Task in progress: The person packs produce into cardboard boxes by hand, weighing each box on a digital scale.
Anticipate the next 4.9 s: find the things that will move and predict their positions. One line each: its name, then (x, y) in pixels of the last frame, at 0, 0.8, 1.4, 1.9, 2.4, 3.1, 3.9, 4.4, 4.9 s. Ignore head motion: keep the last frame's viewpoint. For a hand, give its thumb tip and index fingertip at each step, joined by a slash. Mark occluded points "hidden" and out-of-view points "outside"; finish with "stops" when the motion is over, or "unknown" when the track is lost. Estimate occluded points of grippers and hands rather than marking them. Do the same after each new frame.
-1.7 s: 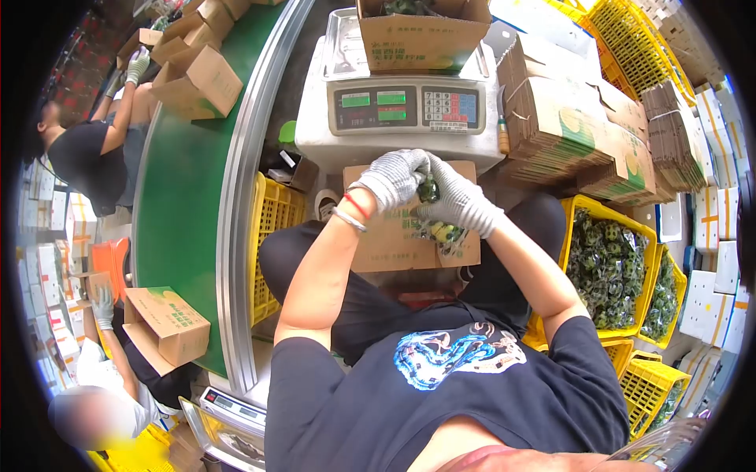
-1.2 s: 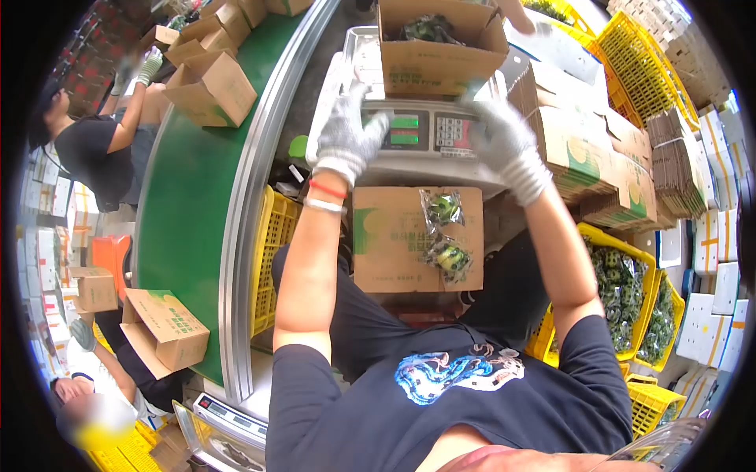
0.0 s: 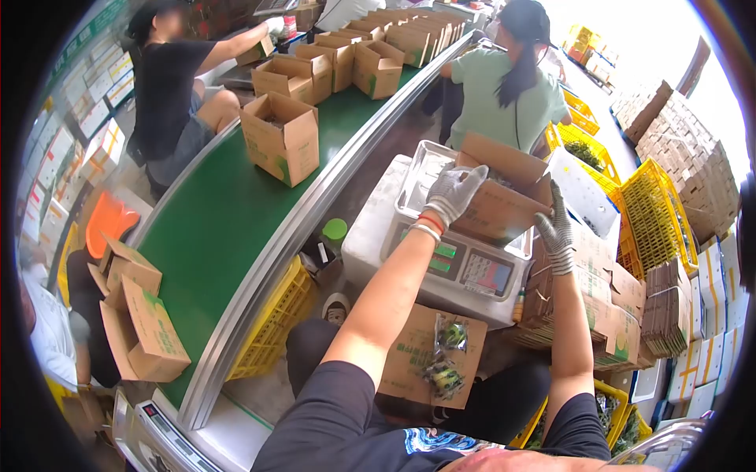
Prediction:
open cardboard box with green print: (502, 189) (341, 182) (241, 174) (252, 164) stops
folding cardboard box with green print: (425, 356) (425, 356) (425, 356) (425, 356) (425, 356) (417, 352) (431, 347) (446, 340) (431, 361)
lime in clear wrapper: (444, 378) (444, 378) (444, 378) (444, 378) (437, 363) hidden hidden hidden hidden
left hand: (482, 172)/(479, 181) (280, 158)/(267, 157) (267, 214)/(228, 204) (280, 202)/(242, 196) (390, 342)/(364, 323) (387, 332)/(365, 319) (393, 332)/(385, 327) (393, 362)/(398, 343) (416, 393)/(421, 374)
right hand: (534, 213)/(552, 186) (366, 247)/(391, 190) (281, 153)/(281, 115) (309, 204)/(308, 167) (439, 377)/(431, 339) outside (472, 360)/(499, 340) (511, 339)/(518, 325) (461, 373)/(486, 325)

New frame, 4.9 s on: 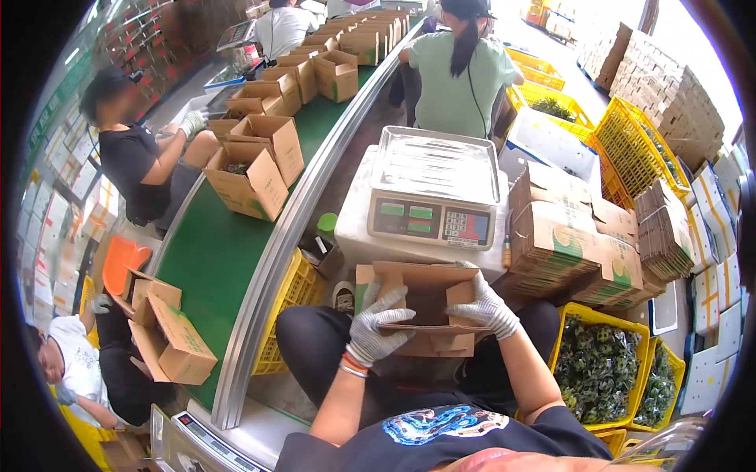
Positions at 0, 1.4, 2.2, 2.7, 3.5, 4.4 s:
folding cardboard box with green print: (423, 307) (419, 303) (420, 307) (420, 310) (428, 314) (578, 359)
left hand: (410, 332)/(409, 311) (382, 291)/(370, 272) (391, 293)/(379, 268) (394, 296)/(384, 271) (434, 312)/(436, 275) (579, 355)/(588, 327)
right hand: (449, 309)/(462, 262) (450, 302)/(469, 273) (444, 302)/(464, 270) (442, 303)/(457, 276) (443, 296)/(459, 272) (493, 464)/(511, 464)

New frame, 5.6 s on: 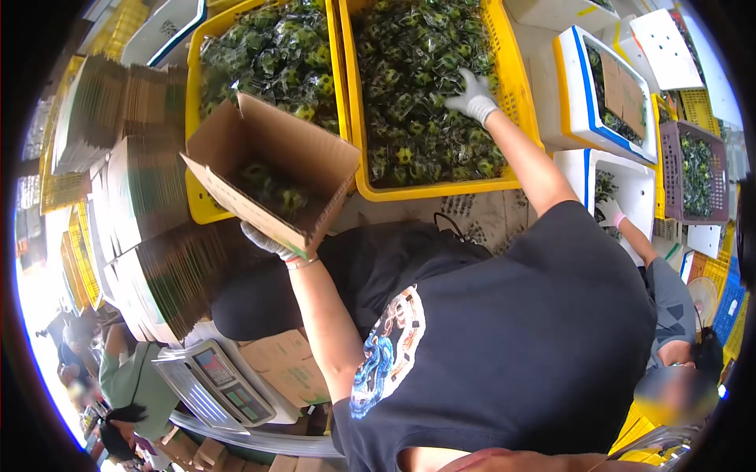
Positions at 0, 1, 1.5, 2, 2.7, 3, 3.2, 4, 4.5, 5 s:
folding cardboard box with green print: (274, 177) (319, 166) (274, 183) (295, 173) hidden hidden hidden (201, 256) (180, 416) (186, 417)
handful of wrapped limes: (455, 88) (422, 62) (276, 196) (294, 182) hidden hidden hidden hidden hidden hidden
handful of wrapped limes: hidden hidden (482, 71) (477, 67) hidden hidden hidden (210, 259) (168, 409) (170, 408)
left hand: (242, 227)/(253, 185) (263, 203)/(279, 169) (252, 223)/(265, 184) (255, 210)/(271, 176) unknown
right hand: (444, 101)/(464, 72) (426, 73)/(432, 23) (492, 88)/(471, 68) (478, 87)/(472, 64) (414, 64)/(424, 41) (427, 82)/(446, 57) (427, 106)/(429, 77) (235, 275)/(184, 207) (192, 391)/(145, 380) (188, 383)/(154, 386)

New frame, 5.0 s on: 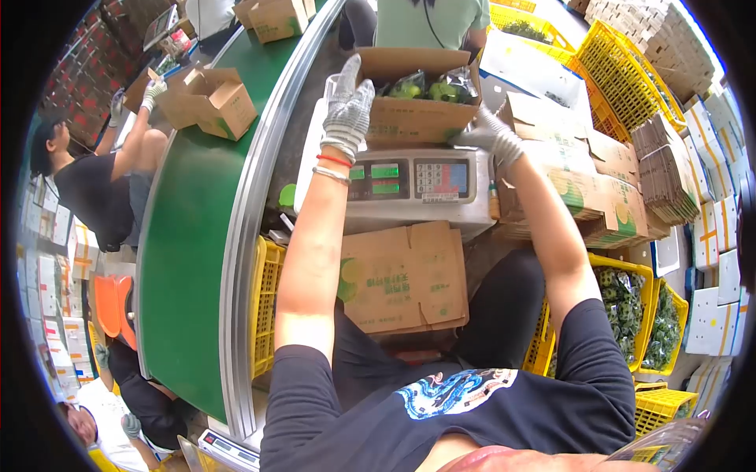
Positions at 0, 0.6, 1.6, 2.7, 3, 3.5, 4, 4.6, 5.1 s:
folding cardboard box with green print: (416, 97) (415, 113) (415, 113) (412, 105) (405, 105) (405, 105) (405, 105) (405, 105) (415, 97)
lime in clear wrapper: hidden hidden (556, 231) (604, 339) hidden hidden hidden hidden hidden
lime in clear wrapper: hidden hidden hidden hidden (570, 344) (568, 364) (532, 275) hidden hidden
lime in clear wrapper: hidden hidden hidden hidden hidden hidden (575, 339) (614, 237) hidden
left hand: (368, 83)/(361, 59) (288, 157)/(282, 144) (315, 164)/(307, 147) (414, 69)/(392, 58) (407, 26)/(395, 13) (571, 363)/(567, 362) (535, 289)/(541, 275) (357, 125)/(350, 90) (368, 130)/(360, 89)
right hand: (452, 139)/(468, 81) (469, 71)/(477, 63) (560, 237)/(560, 210) (602, 339)/(608, 331) (562, 342)/(581, 342) (574, 353)/(582, 341) (570, 333)/(583, 336) (608, 245)/(635, 218) (450, 74)/(462, 45)

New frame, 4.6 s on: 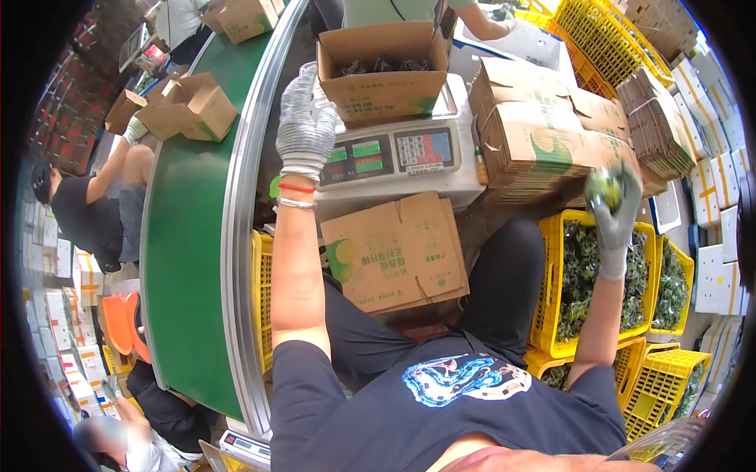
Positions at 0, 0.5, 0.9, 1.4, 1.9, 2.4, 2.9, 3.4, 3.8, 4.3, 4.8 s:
lime in clear wrapper: hidden hidden hidden (394, 58) (466, 65) (396, 240) stops
left hand: (326, 105)/(314, 72) (338, 109)/(325, 70) (291, 118)/(273, 96) (310, 124)/(299, 99) (306, 127)/(295, 105) (302, 130)/(291, 106) (342, 112)/(329, 73) (342, 113)/(327, 73) (336, 111)/(315, 72) (298, 85)/(283, 70) (312, 65)/(321, 62)
right hand: (599, 197)/(625, 167) (409, 42)/(419, 13) (423, 25)/(419, 11) (406, 61)/(407, 57) (520, 71)/(500, 55) (406, 264)/(386, 239) (370, 70)/(367, 67) (387, 72)/(366, 53) (381, 54)/(382, 44) (439, 89)/(457, 42) (420, 110)/(422, 51)

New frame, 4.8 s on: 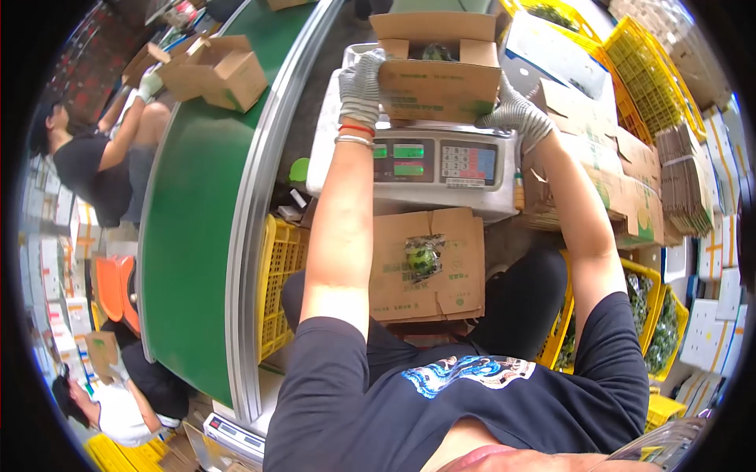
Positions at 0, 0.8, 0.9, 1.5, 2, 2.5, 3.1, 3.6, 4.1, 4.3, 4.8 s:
folding cardboard box with green print: (435, 71) (210, 137) (207, 120) stops
folding cardboard box with green print: (419, 265) (419, 265) (419, 265) (416, 264) (430, 263) (447, 277) (440, 292) (441, 282) (441, 300) (434, 298) (452, 287)
lime in clear wrapper: (422, 257) (457, 259) (461, 259) (485, 260) (534, 280) (522, 280) (524, 299) (535, 334) hidden hidden hidden
left hand: (375, 50)/(384, 48) (216, 143)/(171, 139) (215, 123)/(171, 121) (374, 253)/(353, 246) (363, 263)/(359, 248) (399, 316)/(373, 278) (430, 357)/(430, 340) (404, 308)/(355, 279) (420, 315)/(376, 268) (416, 300)/(367, 263) (438, 289)/(451, 252)
right hand: (476, 122)/(489, 60) (257, 216)/(249, 162) (311, 243)/(296, 203) (471, 257)/(483, 238) (523, 274)/(524, 249) (522, 252)/(514, 243) (499, 301)/(515, 270) (505, 347)/(499, 300) (499, 332)/(489, 302) (500, 328)/(495, 297) (485, 336)/(484, 311)

